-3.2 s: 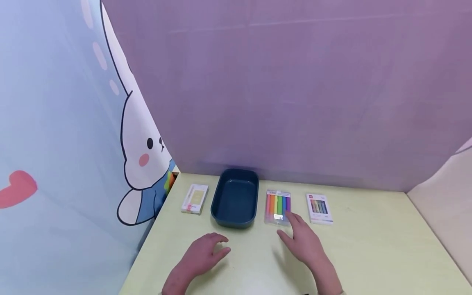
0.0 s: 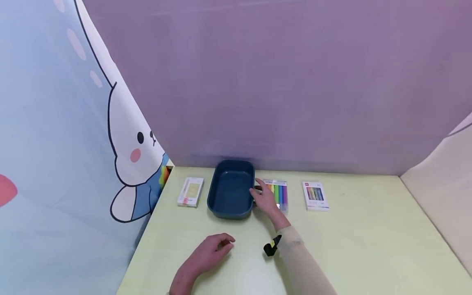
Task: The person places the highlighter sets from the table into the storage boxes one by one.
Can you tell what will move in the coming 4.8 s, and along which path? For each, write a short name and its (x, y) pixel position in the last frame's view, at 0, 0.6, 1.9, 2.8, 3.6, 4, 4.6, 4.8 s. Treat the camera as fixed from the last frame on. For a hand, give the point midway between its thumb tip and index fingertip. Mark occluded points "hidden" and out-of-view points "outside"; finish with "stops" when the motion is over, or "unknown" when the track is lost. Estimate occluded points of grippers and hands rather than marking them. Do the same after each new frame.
left hand: (232, 245) (229, 246) (199, 210) (190, 196) (193, 190) stops

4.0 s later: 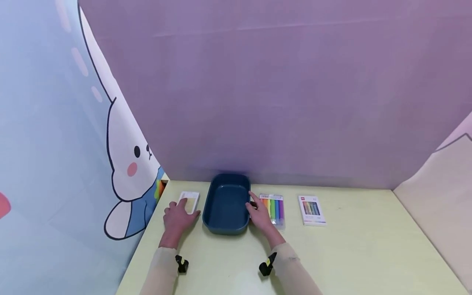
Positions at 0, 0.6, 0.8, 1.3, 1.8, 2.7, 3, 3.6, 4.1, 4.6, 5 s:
white box with yellow label: (187, 204) (187, 204) (187, 205) (188, 207) (187, 204) (206, 201) (210, 198) (221, 197) (225, 199) (230, 210) (230, 211)
left hand: (191, 205) (188, 205) (189, 205) (188, 207) (185, 207) (204, 204) (210, 202) (219, 200) (224, 201) (226, 199) (217, 198)

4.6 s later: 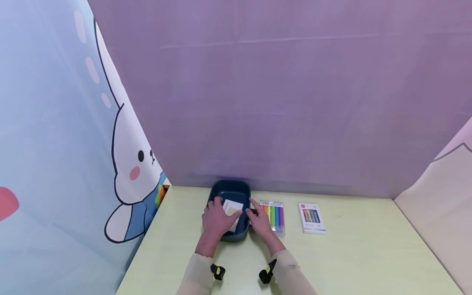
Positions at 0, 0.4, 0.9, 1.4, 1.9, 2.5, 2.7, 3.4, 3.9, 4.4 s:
left hand: (227, 204) (218, 203) (210, 206) (207, 203) stops
right hand: (247, 203) (248, 204) (248, 203) (248, 203) (248, 204) (247, 203) (248, 203) (265, 210) (265, 214) (267, 216)

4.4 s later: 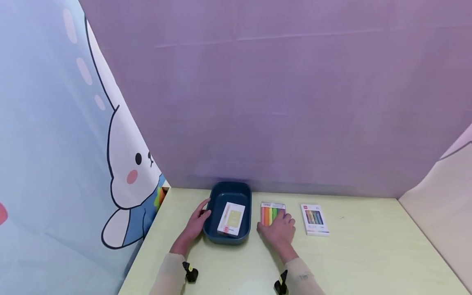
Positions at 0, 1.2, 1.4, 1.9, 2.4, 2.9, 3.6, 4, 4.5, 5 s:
clear pack of rainbow highlighters: (273, 217) (273, 215) (273, 213) (270, 207) (265, 204) (259, 200) (247, 196) (242, 196) (235, 197) (233, 199)
right hand: (268, 218) (270, 217) (270, 214) (268, 207) (263, 203) (256, 200) (244, 197) (238, 196) (233, 198) (230, 199)

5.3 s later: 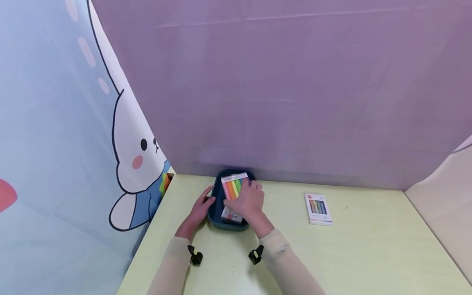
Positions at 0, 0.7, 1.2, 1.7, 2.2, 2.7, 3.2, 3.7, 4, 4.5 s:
clear pack of rainbow highlighters: (236, 189) (237, 189) (231, 201) stops
right hand: (233, 189) (233, 188) (239, 195) (252, 194) (269, 194) (287, 197) (300, 200) (309, 202) (311, 206) (311, 207)

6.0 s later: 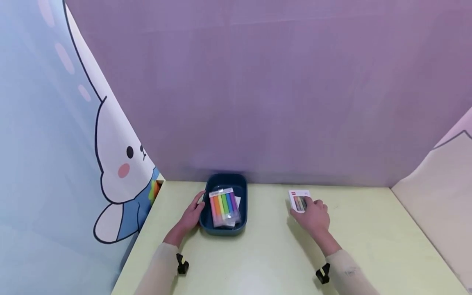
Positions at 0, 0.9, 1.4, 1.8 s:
white box picturing colored pens: (301, 203) (288, 195) (280, 191) (269, 192)
right hand: (298, 202) (285, 198) (273, 195) (263, 195)

